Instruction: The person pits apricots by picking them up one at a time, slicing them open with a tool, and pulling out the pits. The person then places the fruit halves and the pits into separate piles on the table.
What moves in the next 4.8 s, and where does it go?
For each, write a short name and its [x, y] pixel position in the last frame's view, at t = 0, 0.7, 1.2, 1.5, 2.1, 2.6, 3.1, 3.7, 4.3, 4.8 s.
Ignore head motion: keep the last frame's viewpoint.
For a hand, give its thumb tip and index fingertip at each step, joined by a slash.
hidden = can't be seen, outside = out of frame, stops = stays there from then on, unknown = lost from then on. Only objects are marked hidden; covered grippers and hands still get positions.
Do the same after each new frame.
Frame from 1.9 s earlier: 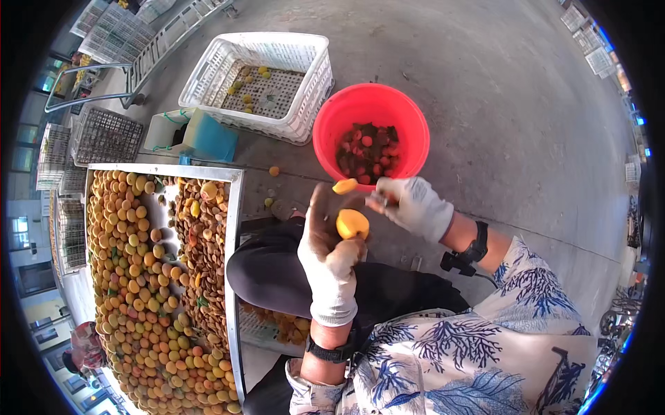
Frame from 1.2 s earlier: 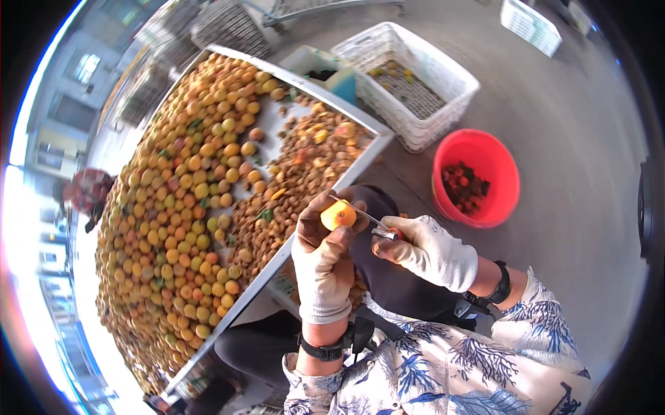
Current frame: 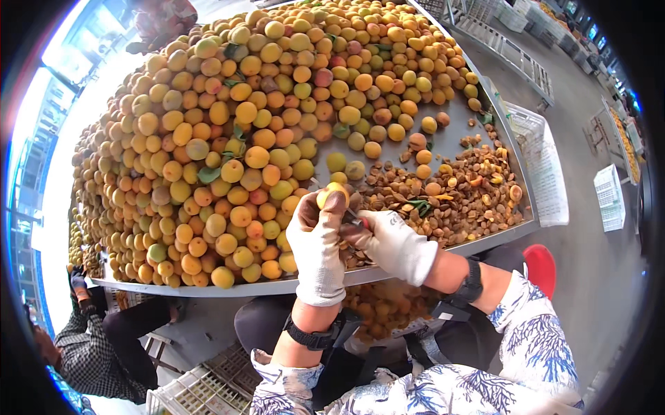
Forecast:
red-handled pitting knife: [353, 218] [343, 236] [385, 196] [366, 214] [398, 164] [362, 233] [379, 192] [404, 215] [399, 250] [391, 263]
yellow-orange apricot: [332, 197] [338, 214] [339, 225] [355, 228] [376, 207] [356, 240] [350, 226] [342, 229] [336, 233] [337, 232]
left hand: [334, 194]/[335, 194] [321, 212]/[342, 208] [324, 217]/[341, 215] [347, 232]/[360, 223] [392, 283]/[400, 266] [335, 239]/[346, 229] [351, 241]/[351, 215] [345, 244]/[340, 215] [345, 244]/[334, 224] [346, 241]/[335, 226]
right hand: [342, 233]/[351, 242] [347, 232]/[347, 271] [360, 229]/[362, 204] [359, 230]/[360, 221] [386, 195]/[376, 201] [362, 248]/[357, 230] [357, 224]/[355, 212] [407, 191]/[378, 182] [352, 247]/[351, 234] [344, 257]/[343, 241]

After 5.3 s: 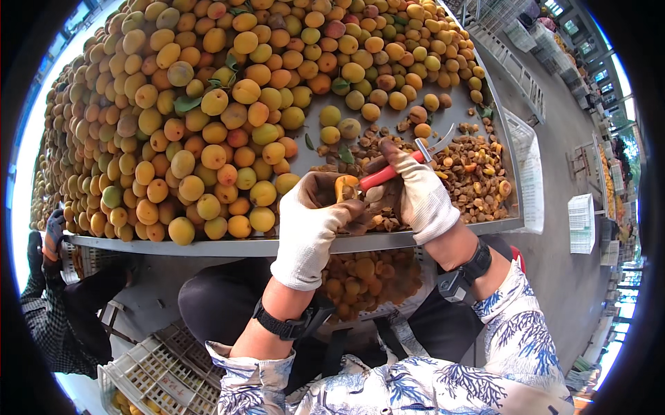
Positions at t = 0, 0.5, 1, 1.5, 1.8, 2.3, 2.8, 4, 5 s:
red-handled pitting knife: [400, 166] [387, 171] [361, 189] [357, 197] [380, 165] [301, 176] [344, 156] [339, 201] [321, 203]
yellow-orange apricot: [346, 189] [348, 190] [345, 197] [349, 210] [375, 221] hidden hidden hidden hidden
yellow apricot: [288, 185] [288, 185] [288, 185] [288, 185] [288, 185] [287, 183] [328, 196] [299, 189] [311, 192]
left hand: [354, 201]/[344, 182] [353, 205]/[348, 179] [351, 196]/[352, 190] [356, 205]/[355, 199] [376, 232]/[374, 216] [389, 273]/[386, 256] [333, 223]/[311, 177] [318, 193]/[296, 171] [305, 178]/[313, 193]
right hand: [389, 147]/[375, 162] [386, 135]/[382, 156] [350, 203]/[350, 181] [361, 205]/[356, 184] [372, 172]/[385, 163] [301, 188]/[309, 167] [330, 181]/[336, 191] [347, 224]/[355, 212] [327, 215]/[319, 219]

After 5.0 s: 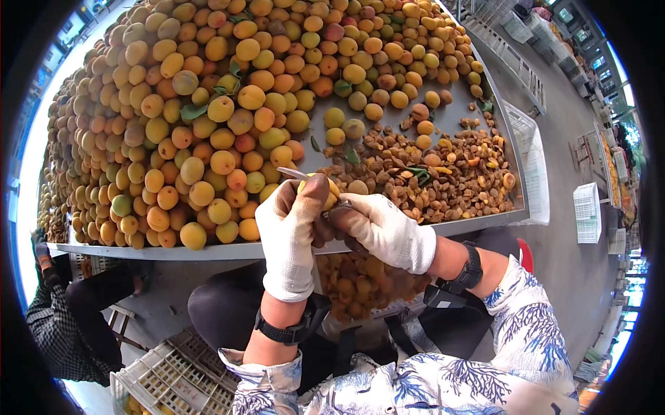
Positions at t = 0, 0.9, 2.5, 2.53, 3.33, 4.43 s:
red-handled pitting knife: [330, 203] [329, 186] [344, 195] [344, 194] [351, 200] [452, 175]
yellow apricot: [320, 193] [320, 190] [325, 183] [325, 184] [299, 191] [356, 205]
left hand: [314, 179]/[322, 194] [341, 191]/[334, 186] [300, 171]/[328, 187] [303, 169]/[328, 188] [295, 192]/[312, 182] [322, 181]/[360, 180]
right hand: [336, 214]/[329, 219] [344, 216]/[345, 201] [343, 212]/[343, 205] [343, 213]/[343, 204] [360, 205]/[359, 233] [497, 148]/[416, 182]

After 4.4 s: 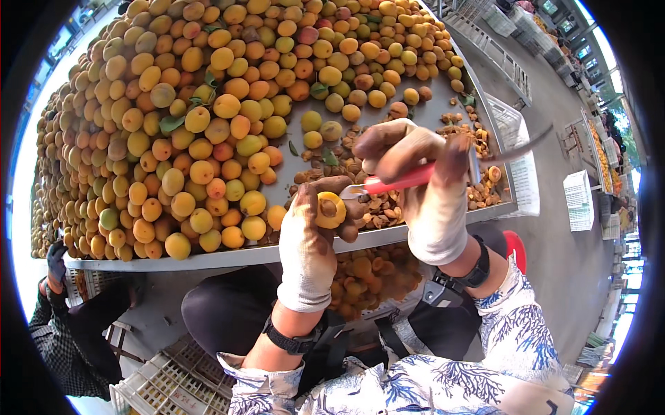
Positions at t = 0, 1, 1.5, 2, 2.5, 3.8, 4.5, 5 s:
red-handled pitting knife: [426, 173] [378, 180] [373, 184] [431, 155] [336, 199] [364, 160] [366, 164] [317, 183]
small orange apricot: [276, 217] [276, 217] [276, 217] [276, 217] [276, 217] [276, 217] [276, 217] [287, 199]
left hand: [298, 186]/[337, 183] [304, 191]/[316, 188] [298, 183]/[316, 186] [290, 181]/[321, 189] [307, 195]/[329, 202] [300, 184]/[330, 186] [382, 259]/[385, 249] [341, 253]/[340, 247]
right hand: [473, 142]/[391, 182] [364, 169]/[344, 176] [365, 157]/[350, 178] [391, 149]/[369, 158] [337, 213]/[332, 193] [350, 169]/[351, 149] [348, 175]/[357, 168] [294, 209]/[300, 194]

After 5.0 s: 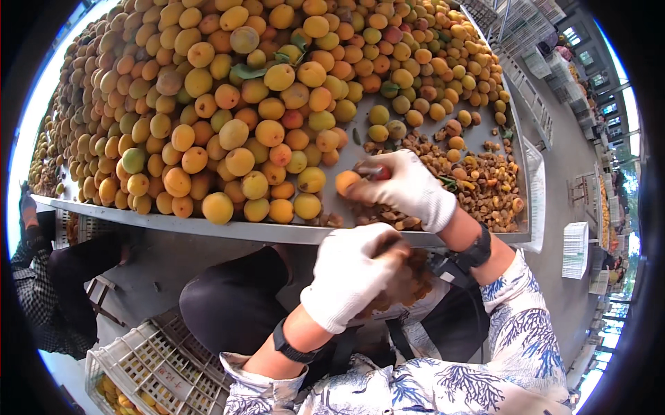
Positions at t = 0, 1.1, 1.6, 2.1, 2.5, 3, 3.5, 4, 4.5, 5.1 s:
red-handled pitting knife: [378, 174] [407, 183] [388, 201] [375, 202] [371, 189] [394, 188] [402, 187] [410, 171] [442, 209] [520, 179]
small orange apricot: [348, 184] [367, 188] [357, 189] [360, 182] [364, 174] [393, 169] [386, 166] [399, 191] [371, 173] [423, 209]
left hand: [398, 246]/[394, 241] [378, 203]/[365, 173] [370, 199]/[354, 173] [369, 180]/[361, 179] [361, 169]/[361, 169] [399, 168]/[390, 166] [388, 172]/[388, 157] [409, 207]/[403, 169] [372, 182]/[370, 151] [425, 220]/[422, 192]
right hand: [353, 196]/[356, 182] [410, 200]/[407, 199] [390, 220]/[388, 210] [373, 217]/[369, 199] [374, 207]/[373, 187] [391, 199]/[390, 189] [418, 204]/[395, 214] [398, 193]/[391, 181] [435, 224]/[423, 230] [506, 158]/[485, 200]

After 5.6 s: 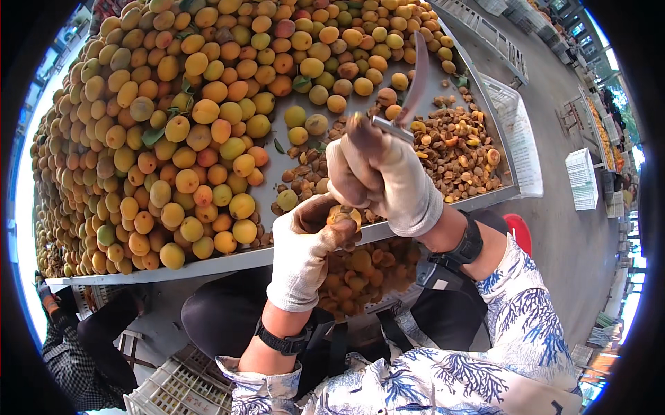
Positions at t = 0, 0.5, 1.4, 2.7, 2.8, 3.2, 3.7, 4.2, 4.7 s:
red-handled pitting knife: [393, 127] [417, 98] [335, 115] [318, 196] [319, 198] [308, 197] [302, 198] [299, 205] [304, 194]
small orange apricot: [344, 218] [333, 205] hidden hidden hidden hidden hidden hidden hidden
small greenish apricot: [288, 199] [288, 199] [298, 143] [272, 188] [275, 191] [267, 190] [281, 196] [280, 200] [284, 193]
left hand: [350, 222]/[343, 198] [342, 208]/[336, 189] [307, 210]/[301, 184] [254, 194]/[278, 179] [257, 196]/[280, 181] [255, 188]/[275, 184] [268, 194]/[291, 198] [285, 187]/[297, 204] [279, 183]/[285, 180]
right hand: [367, 108]/[383, 173] [409, 74]/[399, 123] [321, 161]/[312, 132] [320, 217]/[320, 196] [323, 219]/[320, 202] [303, 217]/[311, 212] [303, 216]/[305, 213] [307, 207]/[314, 241] [301, 213]/[307, 204]

